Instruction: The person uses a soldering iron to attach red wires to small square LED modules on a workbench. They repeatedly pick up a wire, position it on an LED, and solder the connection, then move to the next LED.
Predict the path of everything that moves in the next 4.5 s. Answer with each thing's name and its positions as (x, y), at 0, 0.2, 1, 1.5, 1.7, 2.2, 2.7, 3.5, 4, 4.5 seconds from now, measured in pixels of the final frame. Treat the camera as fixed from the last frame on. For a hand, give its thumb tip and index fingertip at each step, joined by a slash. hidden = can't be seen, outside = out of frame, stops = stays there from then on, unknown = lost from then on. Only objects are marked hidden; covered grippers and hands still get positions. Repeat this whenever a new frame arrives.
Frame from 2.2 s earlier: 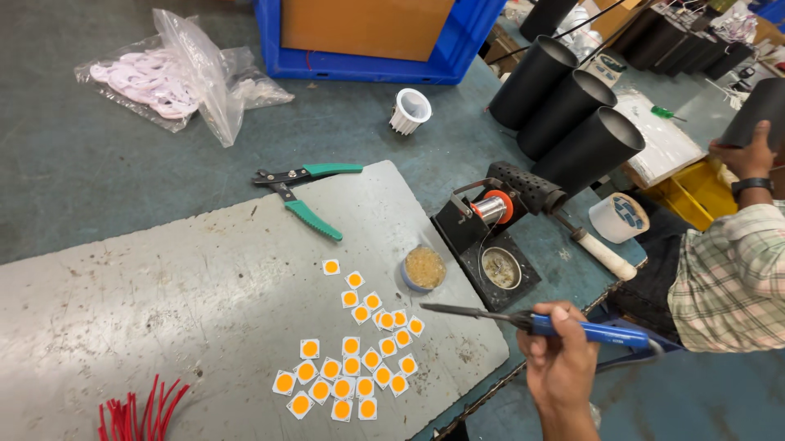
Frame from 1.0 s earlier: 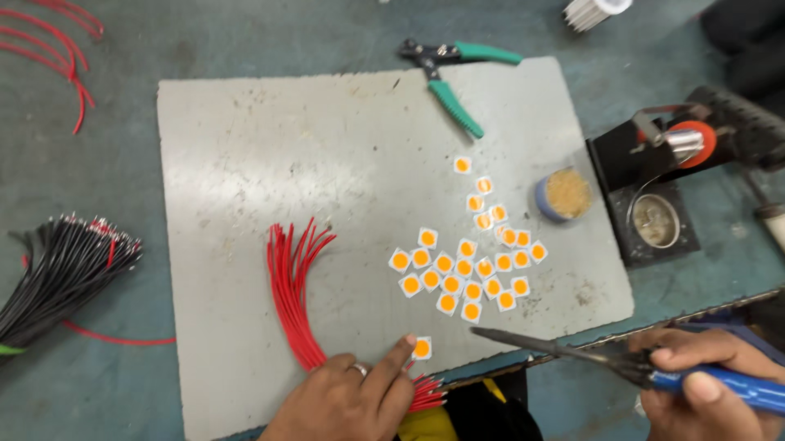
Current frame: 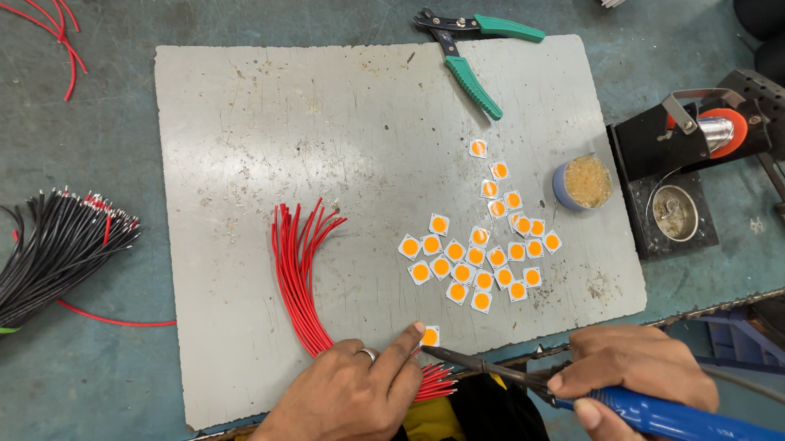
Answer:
blue soldering iron: (577, 392) (589, 391) (587, 386) (464, 263) (435, 272) (435, 277) (454, 283) (482, 304) (603, 375) (553, 372)
bunch of red wires: (305, 318) (306, 319) (305, 319) (206, 292) (207, 293) (233, 297) (260, 303) (293, 319) stops
square LED module: (429, 336) (431, 337) (429, 338) (330, 225) (334, 222) (336, 216) stops
square LED module: (420, 272) (420, 272) (420, 272) (420, 272) (397, 291) (404, 310) (404, 310) (410, 323) stops
single red wire: hidden hidden hidden (324, 255) (327, 255) (343, 303) stops
left hand: (396, 382)/(396, 361) (400, 382)/(394, 367) (396, 383)/(395, 363) (337, 294)/(324, 279) (340, 293)/(326, 287) (342, 336)/(340, 303) (377, 384)/(363, 344) (388, 366)/(375, 361) (379, 365)/(375, 353) (381, 360)/(379, 348)
right hand: (579, 403)/(572, 381) (591, 397)/(583, 373) (598, 388)/(589, 365) (454, 306)/(445, 286) (436, 316)/(420, 301) (403, 328)/(421, 296) (411, 333)/(435, 307) (457, 337)/(469, 320) (634, 379)/(610, 353) (559, 386)/(548, 359)

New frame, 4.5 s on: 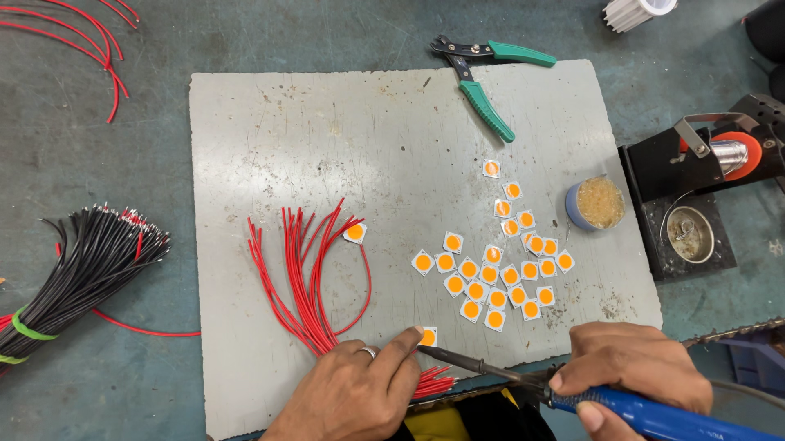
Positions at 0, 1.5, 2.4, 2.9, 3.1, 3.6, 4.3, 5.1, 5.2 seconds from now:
blue soldering iron: (570, 393) (485, 272) (467, 318) (462, 330) (461, 331) (516, 331) (576, 403) (572, 402) (568, 402)
bunch of red wires: (314, 328) (234, 300) (319, 321) (317, 331) (317, 332) (316, 325) stops
square LED module: (427, 337) (349, 251) (390, 263) stops
square LED module: (455, 284) (452, 289) (431, 337) (425, 345) stops
single red wire: hidden (338, 278) (338, 332) stops
left hand: (395, 374)/(393, 361) (352, 320)/(341, 300) (386, 405)/(406, 374) (384, 395)/(386, 371) (388, 400)/(384, 378) (390, 391)/(383, 380) (395, 387)/(393, 367) stops
right hand: (577, 407)/(565, 380) (475, 307)/(471, 290) (444, 350)/(458, 335) (442, 359)/(449, 349) (442, 360)/(450, 350) (502, 366)/(515, 334) (590, 410)/(580, 394) (585, 414)/(577, 393) (579, 417)/(571, 395)

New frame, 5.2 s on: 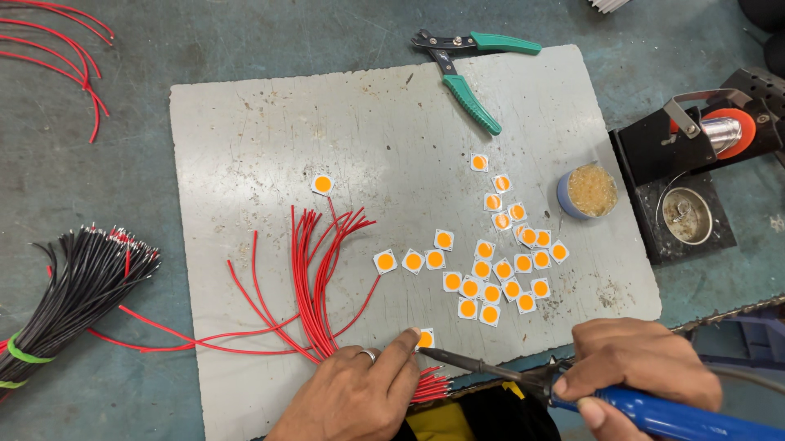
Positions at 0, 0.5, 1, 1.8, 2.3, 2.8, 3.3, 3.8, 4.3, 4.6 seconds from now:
blue soldering iron: (570, 391) (566, 395) (574, 391) (572, 389) (573, 321) (435, 247) (465, 303) (465, 308) (459, 319) (492, 319)
bunch of red wires: (316, 326) (312, 328) (313, 328) (314, 327) (315, 327) (305, 320) (278, 306) (313, 322) stops
square LED module: (424, 339) (422, 339) (422, 340) (421, 340) (422, 339) (411, 312) (360, 236) stops
square LED module: (412, 261) (412, 261) (412, 261) (412, 261) (412, 261) (415, 269) (427, 332) (424, 333) stops
left hand: (397, 382)/(398, 361) (393, 379)/(393, 360) (395, 377)/(392, 362) (396, 379)/(392, 361) (393, 379)/(393, 361) (380, 350)/(387, 328) (376, 345)/(377, 330) (385, 404)/(396, 364) (389, 381)/(379, 375) (397, 376)/(386, 368)
right hand: (582, 405)/(573, 384) (578, 406)/(569, 387) (591, 404)/(579, 382) (588, 403)/(574, 380) (603, 346)/(591, 304) (450, 286)/(433, 273) (435, 343)/(456, 325) (436, 344)/(458, 327) (436, 349)/(450, 338) (474, 354)/(479, 332)

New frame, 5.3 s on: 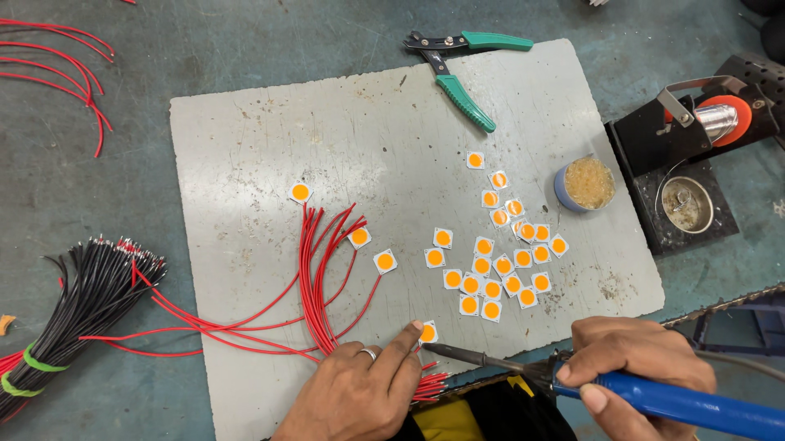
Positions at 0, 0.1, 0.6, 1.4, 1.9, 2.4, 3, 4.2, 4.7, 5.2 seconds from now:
blue soldering iron: (570, 380) (570, 380) (562, 386) (562, 386) (566, 385) (576, 383) (560, 289) (450, 279) (448, 287) (455, 299)
bunch of red wires: (319, 322) (319, 322) (317, 324) (319, 326) (318, 325) (318, 325) (266, 294) (287, 309) (284, 310) (297, 309)
square LED module: (300, 192) (300, 192) (300, 192) (300, 192) (300, 192) (300, 192) (264, 184) (235, 185) stops
square LED module: (427, 332) (427, 332) (426, 332) (427, 332) (426, 331) (426, 333) (374, 265) (382, 249) stops
square LED module: (453, 279) (453, 279) (453, 279) (453, 279) (453, 279) (453, 279) (453, 279) (425, 311) (420, 311) (428, 320)
single red wire: (270, 306) (270, 306) (270, 306) (270, 306) (270, 306) (270, 306) (223, 299) stops
left hand: (402, 373)/(393, 365) (404, 373)/(395, 362) (402, 373)/(396, 355) (407, 371)/(401, 356) (408, 368)/(400, 359) (409, 372)/(400, 360) (354, 327)/(364, 297) (370, 355)/(367, 335) (377, 352)/(374, 334) (386, 366)/(386, 344)
right hand: (590, 398)/(580, 378) (589, 397)/(579, 376) (574, 402)/(566, 383) (567, 403)/(562, 383) (574, 401)/(571, 380) (585, 397)/(579, 380) (558, 325)/(551, 289) (428, 326)/(438, 296) (438, 327)/(432, 309) (427, 343)/(443, 320)

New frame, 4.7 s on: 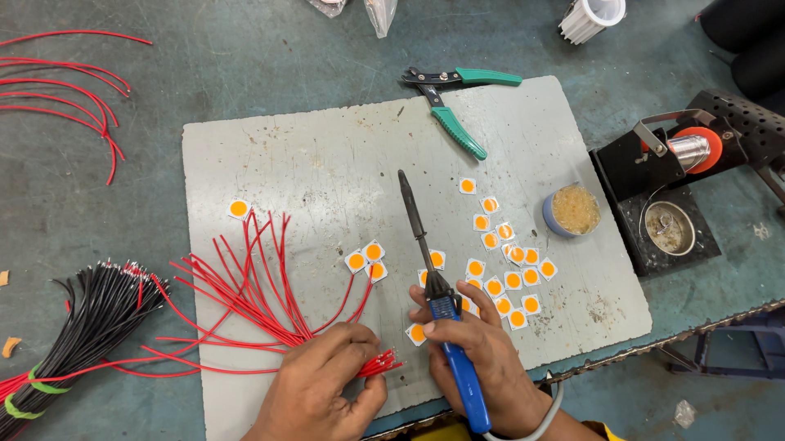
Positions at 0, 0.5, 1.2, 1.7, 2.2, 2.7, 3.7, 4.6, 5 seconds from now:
blue soldering iron: (444, 309) (451, 321) (502, 331) (588, 399) (572, 400) (570, 400) (570, 396) (526, 310) (502, 329)
bunch of red wires: (282, 333) (295, 332) (309, 339) (314, 343) (319, 344) (324, 345) (326, 345) (299, 332) (279, 320)
square LED module: (238, 208) (238, 208) (238, 208) (238, 208) (238, 208) (238, 208) (238, 208) (237, 213) (174, 221)
square LED module: (417, 333) (425, 342) (421, 348) (423, 350) (429, 351) (430, 351) (432, 351) (411, 320) (395, 279)
single red wire: (213, 328) (213, 328) (213, 328) (213, 328) (213, 328) (213, 328) (213, 328) (226, 317) (202, 327)
single red wire: hidden hidden hidden hidden hidden hidden hidden (395, 341) (380, 308)
left hand: (374, 375)/(372, 356) (383, 389)/(383, 367) (389, 388)/(382, 380) (390, 395)/(381, 388) (400, 397)/(392, 387) (403, 394)/(396, 382) (406, 394)/(398, 385) (381, 376)/(388, 345) (385, 350)/(380, 326)
right hand: (435, 349)/(429, 331) (424, 366)/(439, 342) (487, 368)/(491, 336) (618, 422)/(604, 394) (583, 413)/(580, 397) (584, 417)/(581, 401) (578, 409)/(577, 397) (510, 349)/(515, 333) (482, 364)/(488, 350)

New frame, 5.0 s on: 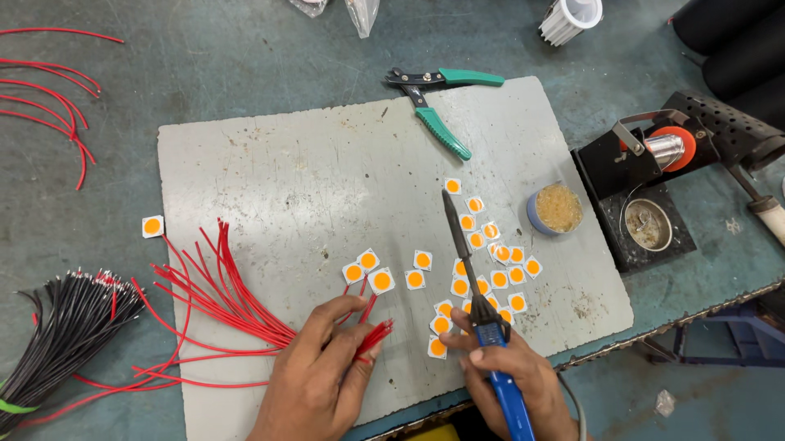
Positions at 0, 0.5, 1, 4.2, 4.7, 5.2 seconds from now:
blue soldering iron: (489, 328) (483, 331) (463, 307) (663, 320) (591, 372) (572, 379)
bunch of red wires: (264, 326) (268, 323) (292, 339) (290, 339) (308, 350) (310, 351)
square LED module: (438, 348) (450, 348) (427, 332) (414, 353) stops
single red wire: (367, 311) (362, 340) stops
left hand: (373, 352)/(368, 329) (364, 363)/(367, 335) (371, 401)/(373, 371) (386, 380)/(387, 364) (392, 403)/(389, 384) (393, 402)/(389, 380)
right hand: (470, 363)/(475, 350) (450, 364)/(475, 351) (431, 346)/(452, 326) (695, 311)/(667, 311) (629, 381)/(599, 366) (599, 391)/(577, 370)

